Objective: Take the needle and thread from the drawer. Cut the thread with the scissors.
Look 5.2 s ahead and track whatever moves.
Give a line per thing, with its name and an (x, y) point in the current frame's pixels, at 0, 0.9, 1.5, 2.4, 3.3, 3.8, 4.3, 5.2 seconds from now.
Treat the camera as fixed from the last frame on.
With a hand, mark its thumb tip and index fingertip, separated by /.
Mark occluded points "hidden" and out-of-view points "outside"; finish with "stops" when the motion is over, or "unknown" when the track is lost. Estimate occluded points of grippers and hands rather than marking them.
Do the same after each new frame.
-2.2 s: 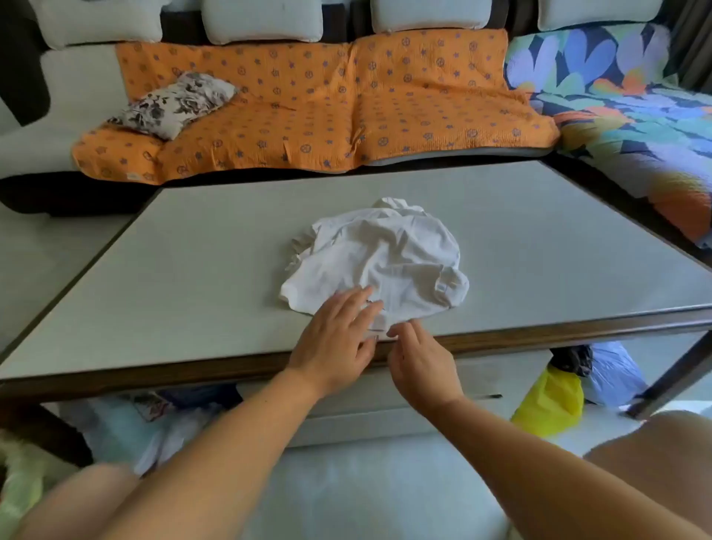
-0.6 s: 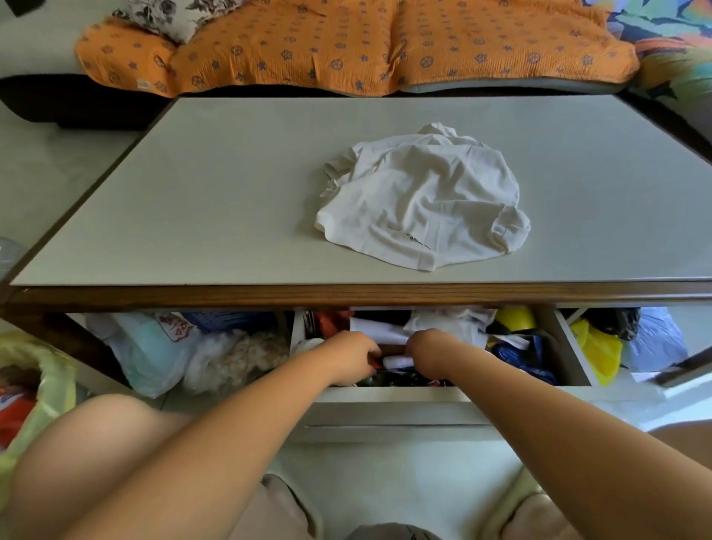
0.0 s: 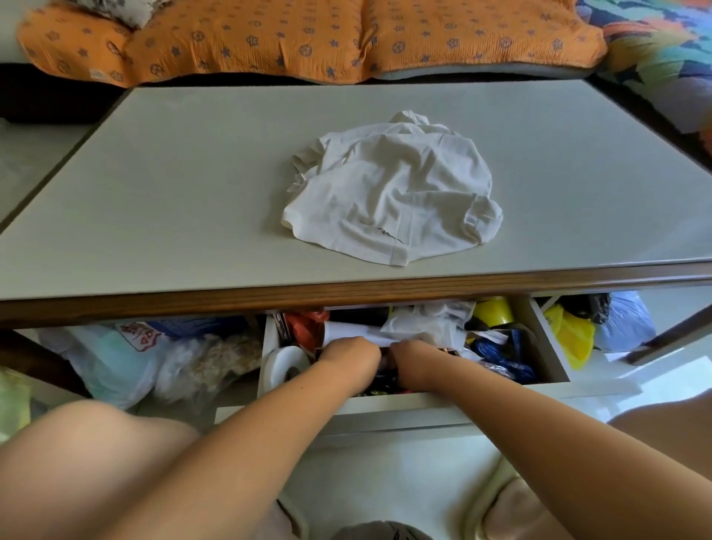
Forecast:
white thread spool: hidden hidden (380, 391) (354, 253) (366, 207) (370, 209) (356, 209) (326, 207)
sewing needle: hidden hidden hidden hidden hidden (381, 199) (391, 188) (407, 182)
left hand: (360, 367)/(357, 371) (385, 368)/(380, 364) (383, 387)/(367, 384) (366, 237)/(370, 248) (374, 206)/(377, 205) (372, 206)/(377, 207) (360, 206)/(367, 208) (344, 186)/(347, 187)
right hand: (395, 375)/(392, 368) (391, 372)/(393, 371) (394, 377)/(396, 373) (444, 261)/(446, 241) (383, 185)/(377, 187) (387, 187)/(386, 200) (407, 184)/(400, 195) (411, 185)/(413, 179)

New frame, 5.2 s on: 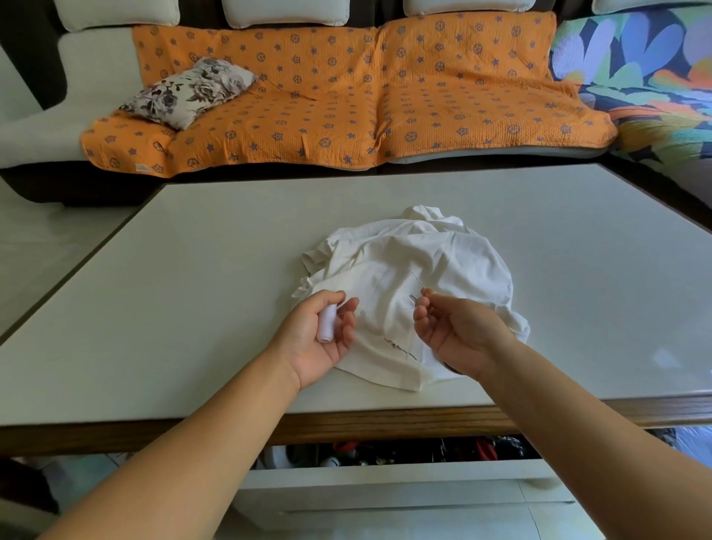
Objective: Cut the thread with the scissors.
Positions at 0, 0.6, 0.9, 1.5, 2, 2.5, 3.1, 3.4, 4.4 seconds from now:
white thread spool: (327, 322) (311, 322) (314, 325) (319, 324) (319, 324) (306, 314) (317, 324) (310, 321) (318, 320)
sewing needle: (415, 298) (400, 297) (387, 306) stops
left hand: (348, 298)/(351, 300) (331, 298)/(331, 299) (329, 300)/(338, 306) (334, 296)/(336, 301) (341, 297)/(337, 300) (323, 291)/(316, 297) (339, 290)/(337, 298) (329, 283)/(326, 295) (328, 287)/(340, 291)
right hand: (420, 297)/(422, 294) (415, 293)/(410, 304) (408, 271)/(404, 269) (377, 316)/(371, 324) (370, 316)/(357, 274) (398, 303)/(385, 314) (354, 328)/(347, 293) (375, 316)/(366, 324) (408, 297)/(403, 300)

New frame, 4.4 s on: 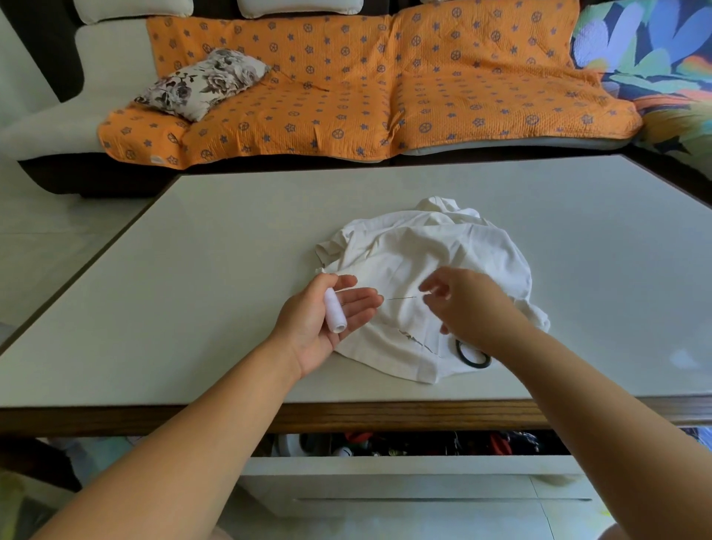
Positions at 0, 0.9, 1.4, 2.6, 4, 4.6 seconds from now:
black-handled scissors: (469, 347) (494, 324) (532, 305) (378, 346) (386, 353) (406, 346)
left hand: (345, 277)/(357, 281) (344, 276)/(348, 292) (355, 288)/(358, 286) (342, 280)/(346, 279) (337, 280)/(341, 277) (332, 279)/(337, 277)
right hand: (425, 289)/(420, 292) (511, 332)/(532, 331) (522, 314)/(582, 325) (376, 352)/(382, 382) (378, 366)/(393, 384) (398, 357)/(418, 381)

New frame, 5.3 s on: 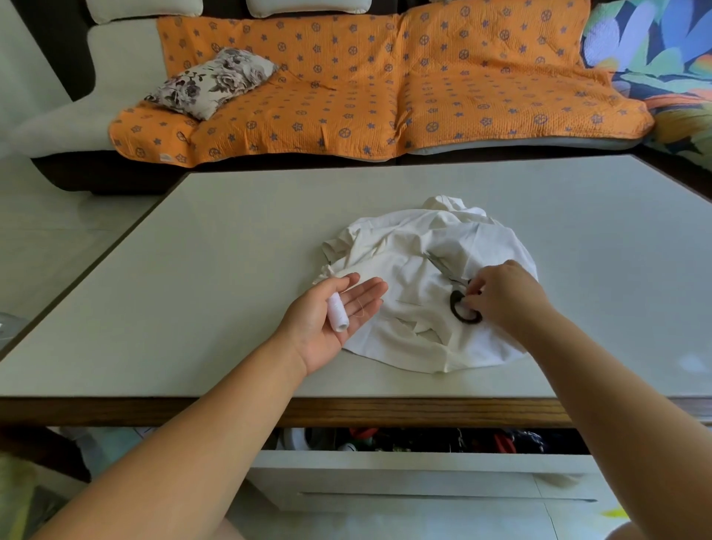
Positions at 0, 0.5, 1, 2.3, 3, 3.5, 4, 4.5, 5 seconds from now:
black-handled scissors: (458, 287) (465, 285) (465, 285) (462, 289) (469, 286) (484, 240) (400, 316) (375, 341) (371, 356)
white thread spool: (337, 312) (343, 318) (332, 311) (356, 344) (359, 336) (363, 320) (371, 332) (340, 364) (356, 399)
left hand: (355, 282)/(361, 280) (365, 290)/(378, 286) (348, 280)/(356, 277) (378, 335)/(389, 324) (380, 327)/(389, 313) (388, 308)/(396, 295) (402, 324)/(404, 327) (377, 329)/(384, 334) (373, 342)/(374, 361)
right hand: (467, 295)/(474, 298) (390, 330)/(374, 269) (412, 284)/(409, 293) (474, 298)/(482, 274) (481, 279)/(479, 271) (490, 253)/(500, 246) (405, 331)/(415, 323) (387, 350)/(386, 343) (439, 441)/(438, 449)

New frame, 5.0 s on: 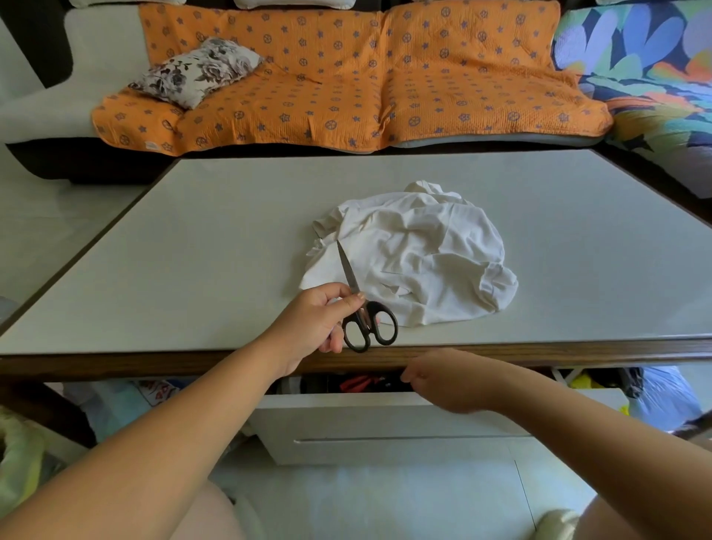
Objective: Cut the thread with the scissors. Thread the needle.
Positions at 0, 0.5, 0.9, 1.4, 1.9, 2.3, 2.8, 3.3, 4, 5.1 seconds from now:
black-handled scissors: (360, 306) (392, 374) (386, 441) (390, 458) (388, 461) hidden hidden hidden hidden hidden
white thread spool: (349, 337) (365, 368) (370, 419) (366, 443) (357, 437) (393, 458) (393, 458) hidden hidden hidden
left hand: (362, 295)/(363, 312) (400, 368)/(397, 378) (376, 430)/(391, 423) (370, 461)/(387, 439) (365, 465)/(378, 440) (341, 415)/(362, 412) (328, 396)/(351, 399) (359, 320)/(370, 323) (378, 263)/(383, 264) (381, 256)/(384, 259)
right hand: (418, 381)/(417, 391) (383, 371)/(368, 357) (414, 393)/(408, 412) (402, 475)/(388, 442) (404, 425)/(421, 437) (402, 445)/(398, 435) (383, 490)/(374, 450) (379, 471)/(380, 419) (412, 251)/(411, 257) (398, 249)/(389, 251)

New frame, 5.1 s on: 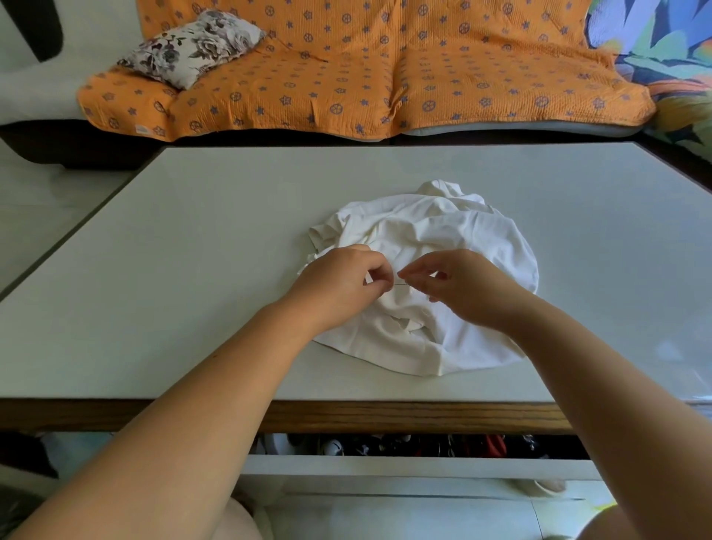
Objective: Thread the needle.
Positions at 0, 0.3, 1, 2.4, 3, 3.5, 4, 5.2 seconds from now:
sewing needle: (399, 284) (393, 279) (400, 285) (398, 277) (402, 275) (402, 274) (344, 225) (272, 232)
length of white thread: (400, 275) (401, 276) (404, 280) (399, 276) (406, 275) (404, 274) (389, 263) (401, 253)
left hand: (388, 282)/(391, 286) (383, 278)/(385, 282) (389, 284)/(392, 285) (398, 286)/(409, 266) (399, 270)/(416, 264) (401, 270)/(410, 268) (334, 231)/(344, 231) (271, 222)/(275, 218)
right hand: (410, 274)/(398, 275) (430, 265)/(399, 257) (405, 271)/(408, 285) (401, 275)/(401, 289) (405, 274)/(408, 290) (404, 272)/(406, 288) (432, 290)/(442, 305) (521, 273)/(524, 292)

